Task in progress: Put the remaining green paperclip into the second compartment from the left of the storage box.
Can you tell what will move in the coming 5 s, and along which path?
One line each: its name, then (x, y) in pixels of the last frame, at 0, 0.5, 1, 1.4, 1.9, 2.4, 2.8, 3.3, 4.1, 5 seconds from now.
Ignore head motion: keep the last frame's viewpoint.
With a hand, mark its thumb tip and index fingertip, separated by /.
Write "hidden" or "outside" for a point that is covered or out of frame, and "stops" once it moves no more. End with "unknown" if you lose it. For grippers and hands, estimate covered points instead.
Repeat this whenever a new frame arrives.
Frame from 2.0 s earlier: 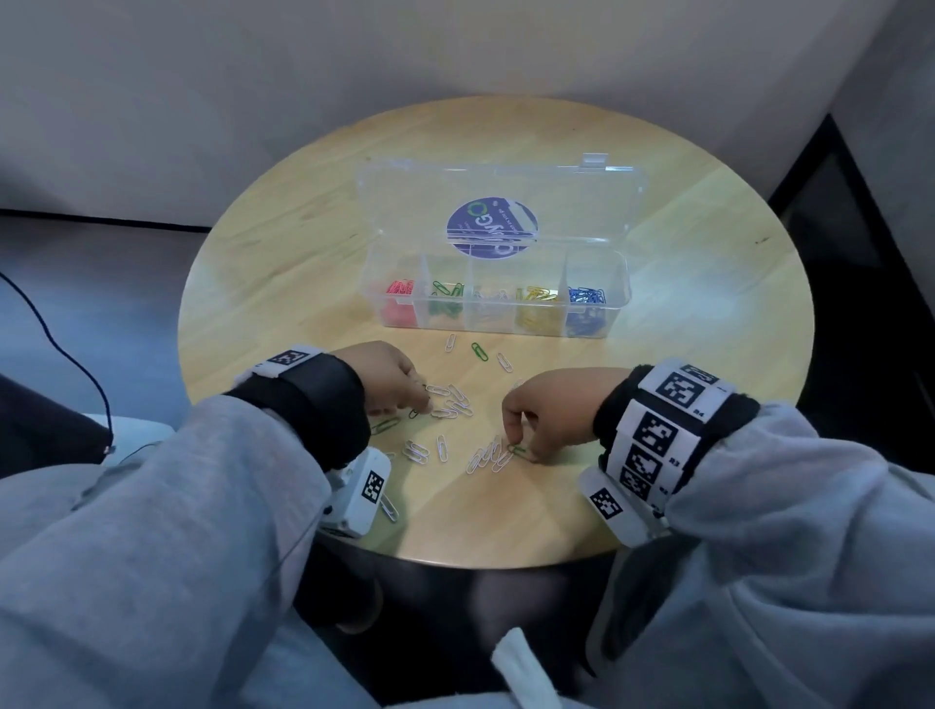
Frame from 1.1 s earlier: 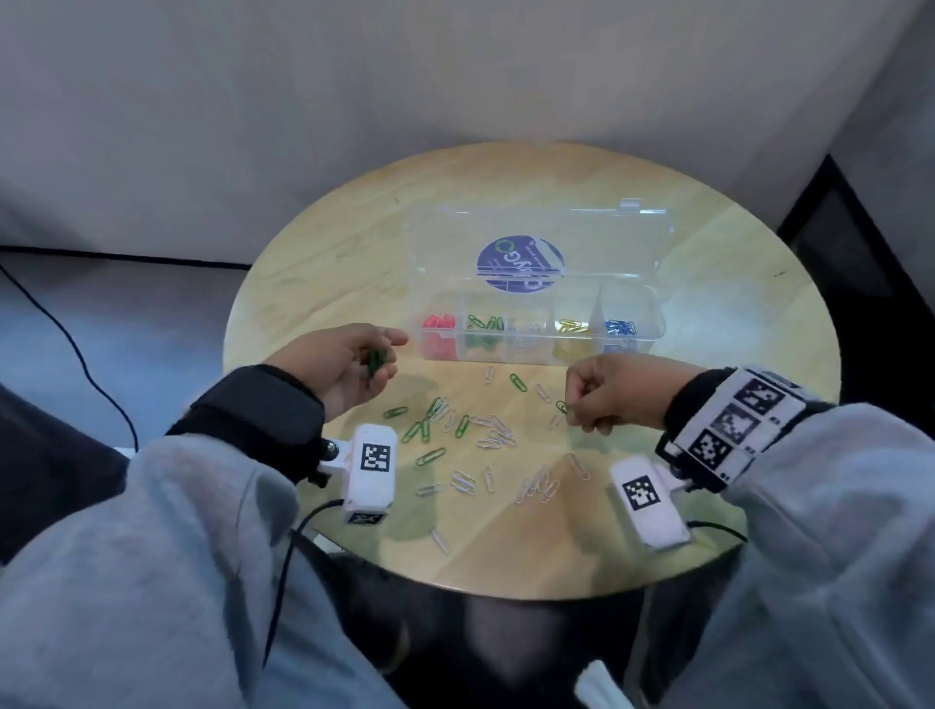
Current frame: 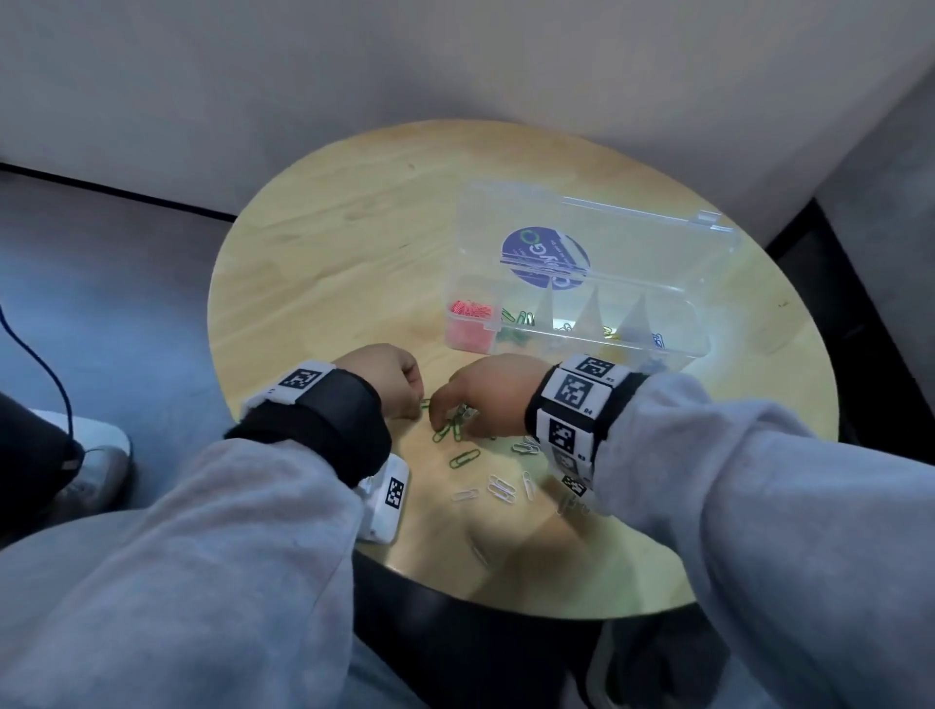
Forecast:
bunch of green paperclips: hidden (430, 376) (410, 384) hidden hidden hidden (431, 351) hidden hidden (467, 369)
bunch of green paperclips: hidden hidden (514, 397) (598, 400) (551, 384) (560, 382) (568, 381) (562, 397) hidden (565, 391)
left hand: (416, 408)/(420, 396) (424, 389)/(414, 377) (426, 370)/(448, 378) (475, 409)/(476, 411) (473, 450)/(464, 445) (477, 455)/(469, 451) (445, 340)/(445, 338) (459, 357)/(445, 349) (461, 408)/(472, 385) (480, 365)/(474, 367)
right hand: (460, 429)/(432, 423) (488, 441)/(481, 440) (517, 410)/(529, 402) (580, 384)/(569, 387) (556, 390)/(554, 379) (540, 402)/(547, 401) (550, 376)/(556, 366) (525, 382)/(556, 374) (499, 441)/(498, 412) (530, 388)/(545, 384)

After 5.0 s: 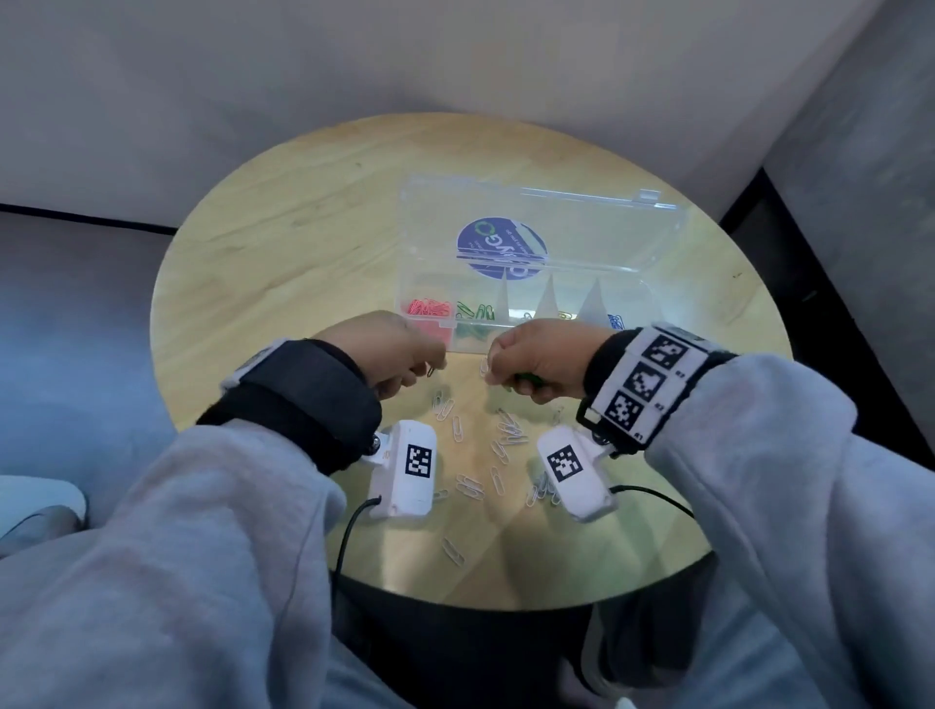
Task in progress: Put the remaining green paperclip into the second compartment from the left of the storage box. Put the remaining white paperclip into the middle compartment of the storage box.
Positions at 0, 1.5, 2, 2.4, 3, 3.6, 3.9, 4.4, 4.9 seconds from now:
bunch of green paperclips: (428, 368) (481, 313) stops
bunch of green paperclips: (527, 382) (486, 314) stops
bunch of white paperclips: hidden hidden hidden hidden hidden (483, 469) (475, 466) (487, 465) (468, 438)
bunch of white paperclips: hidden hidden hidden hidden hidden (539, 490) (544, 484) (568, 466) (592, 449)
left hand: (437, 364)/(429, 367) (472, 232)/(489, 265) (437, 421)/(427, 402) (460, 435)/(458, 407) (482, 508)/(476, 446) (486, 493)/(483, 450) (465, 474)/(469, 454) (475, 467)/(478, 461) (466, 417)/(480, 426)
right hand: (489, 383)/(502, 378) (554, 283)/(535, 279) (602, 426)/(592, 397) (578, 470)/(590, 453) (546, 510)/(541, 455) (541, 503)/(519, 482) (552, 477)/(561, 481) (581, 441)/(600, 450) (580, 484)/(584, 460)

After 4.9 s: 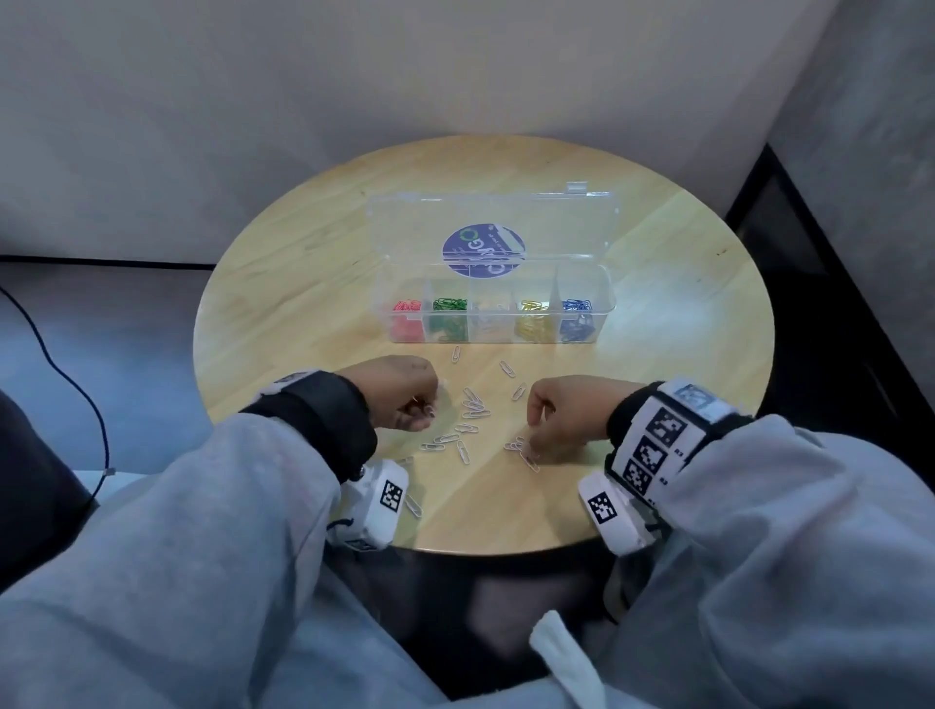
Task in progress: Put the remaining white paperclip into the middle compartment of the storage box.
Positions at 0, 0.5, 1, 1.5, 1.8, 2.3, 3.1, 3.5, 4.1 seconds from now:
bunch of white paperclips: (424, 409) (423, 368) (447, 382) (466, 393) (475, 399) (471, 411) (441, 371) (434, 367) hidden
bunch of white paperclips: (539, 417) (517, 444) (529, 415) (552, 359) (555, 367) (538, 413) (549, 366) (554, 342) hidden
left hand: (425, 392)/(430, 397) (423, 367)/(429, 363) (454, 396)/(455, 377) (478, 402)/(473, 381) (480, 397)/(472, 392) (470, 416)/(466, 412) (442, 366)/(449, 350) (461, 344)/(458, 355) (467, 417)/(463, 394)
right hand: (527, 447)/(534, 428) (527, 450)/(529, 449) (530, 416)/(539, 428) (543, 350)/(535, 348) (535, 346)/(530, 357) (519, 453)/(522, 438) (530, 414)/(538, 411) (533, 325)/(526, 325) (519, 394)/(511, 359)

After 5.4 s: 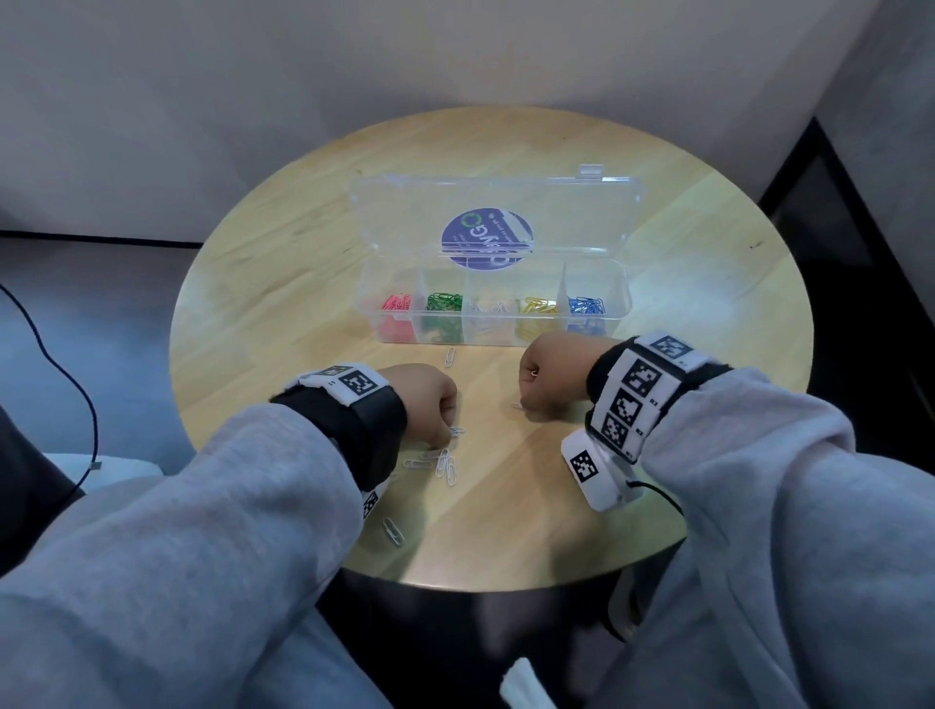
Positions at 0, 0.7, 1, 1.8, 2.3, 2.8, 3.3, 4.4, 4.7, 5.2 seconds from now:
bunch of white paperclips: (454, 431) (382, 372) (358, 382) (366, 388) (367, 396) (368, 404) (375, 380) (353, 406) (381, 430) (419, 463)
bunch of white paperclips: (532, 371) (530, 406) (524, 435) (453, 466) (490, 432) (531, 393) (533, 375) (472, 394) (486, 397) (511, 403)
left hand: (439, 432)/(441, 424) (388, 372)/(387, 355) (388, 357)/(376, 356) (386, 375)/(401, 362) (390, 455)/(372, 437) (388, 397)/(389, 399) (407, 371)/(399, 369) (365, 405)/(373, 390) (391, 416)/(395, 410) (415, 472)/(416, 456)
right hand: (527, 400)/(532, 401) (517, 396)/(503, 403) (467, 423)/(492, 420) (452, 470)/(445, 458) (485, 442)/(488, 446) (498, 383)/(493, 381) (515, 335)/(510, 360) (441, 428)/(457, 417) (432, 431)/(434, 423) (501, 428)/(509, 427)

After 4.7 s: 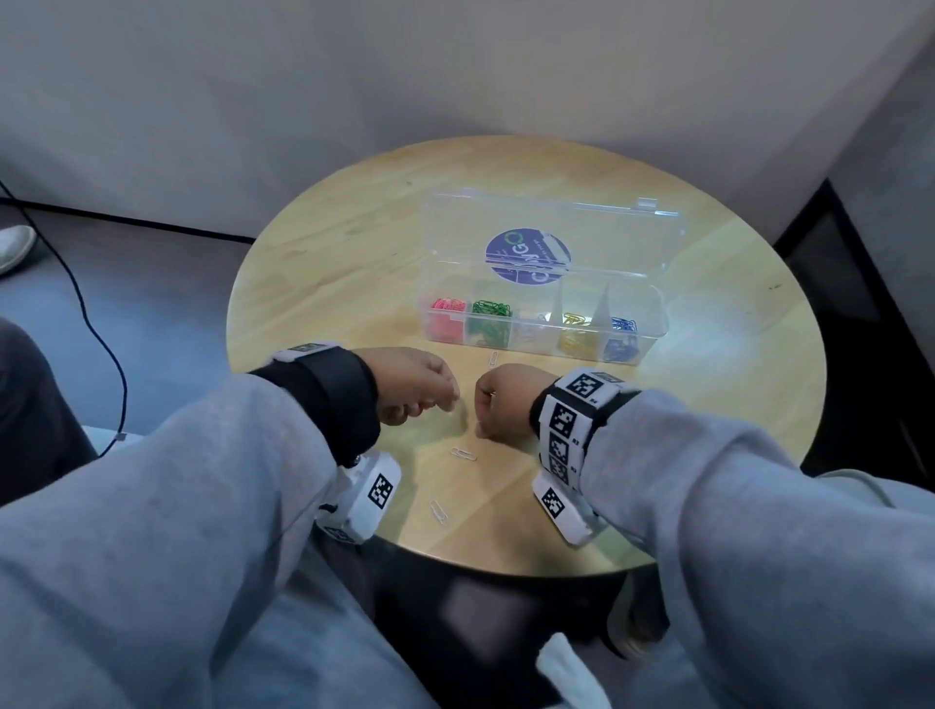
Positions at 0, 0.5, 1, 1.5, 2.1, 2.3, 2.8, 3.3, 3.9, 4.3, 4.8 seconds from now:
bunch of white paperclips: (440, 417) (465, 453) (445, 413) (443, 407) (444, 477) (444, 499) (430, 377) (431, 375) (419, 368) (428, 357) (444, 356)
bunch of white paperclips: (536, 397) (559, 405) (583, 413) (581, 407) hidden hidden hidden hidden (530, 370) (573, 376) (595, 380)
left hand: (446, 406)/(453, 400) (460, 461)/(463, 446) (460, 423)/(457, 400) (454, 411)/(477, 411) (439, 519)/(458, 512) (442, 500)/(453, 495) (446, 375)/(454, 373) (443, 373)/(451, 370) (437, 367)/(444, 363) (446, 352)/(451, 348) (459, 352)/(464, 348)
right hand: (478, 425)/(481, 418) (545, 427)/(554, 426) (557, 404)/(566, 393) (561, 389)/(558, 393) (533, 409)/(556, 395) (516, 402)/(553, 388) (527, 379)/(493, 357) (537, 371)/(530, 355) (518, 390)/(539, 392) (561, 360)/(562, 362) (582, 354)/(561, 362)

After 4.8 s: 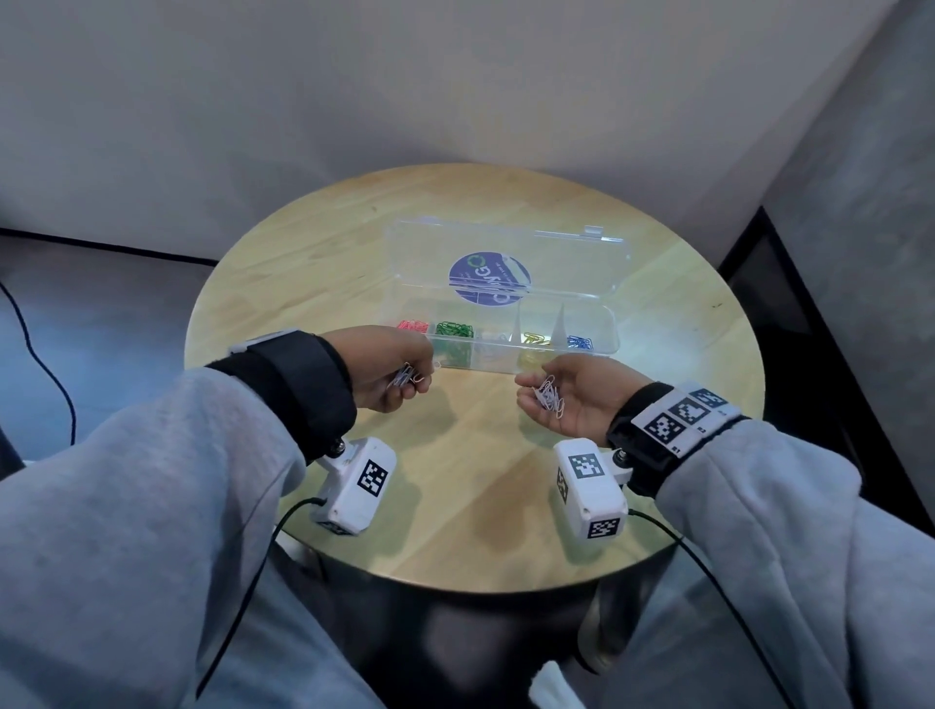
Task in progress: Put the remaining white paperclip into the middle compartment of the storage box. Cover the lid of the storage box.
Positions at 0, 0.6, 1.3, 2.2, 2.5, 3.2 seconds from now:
clear plastic storage box with lid: (504, 304) (504, 304) (504, 304) (493, 352) stops
bunch of white paperclips: (403, 377) (455, 306) (496, 326) hidden hidden hidden
bunch of white paperclips: (549, 396) (531, 305) (501, 326) hidden hidden hidden
left hand: (419, 373)/(423, 369) (474, 296)/(487, 297) (441, 203)/(455, 206) (396, 352)/(397, 341) (408, 362)/(392, 349) (413, 365)/(403, 339)
right hand: (539, 372)/(519, 380) (542, 324)/(515, 301) (598, 217)/(585, 205) (557, 374)/(548, 335) (566, 371)/(548, 336) (571, 372)/(546, 339)

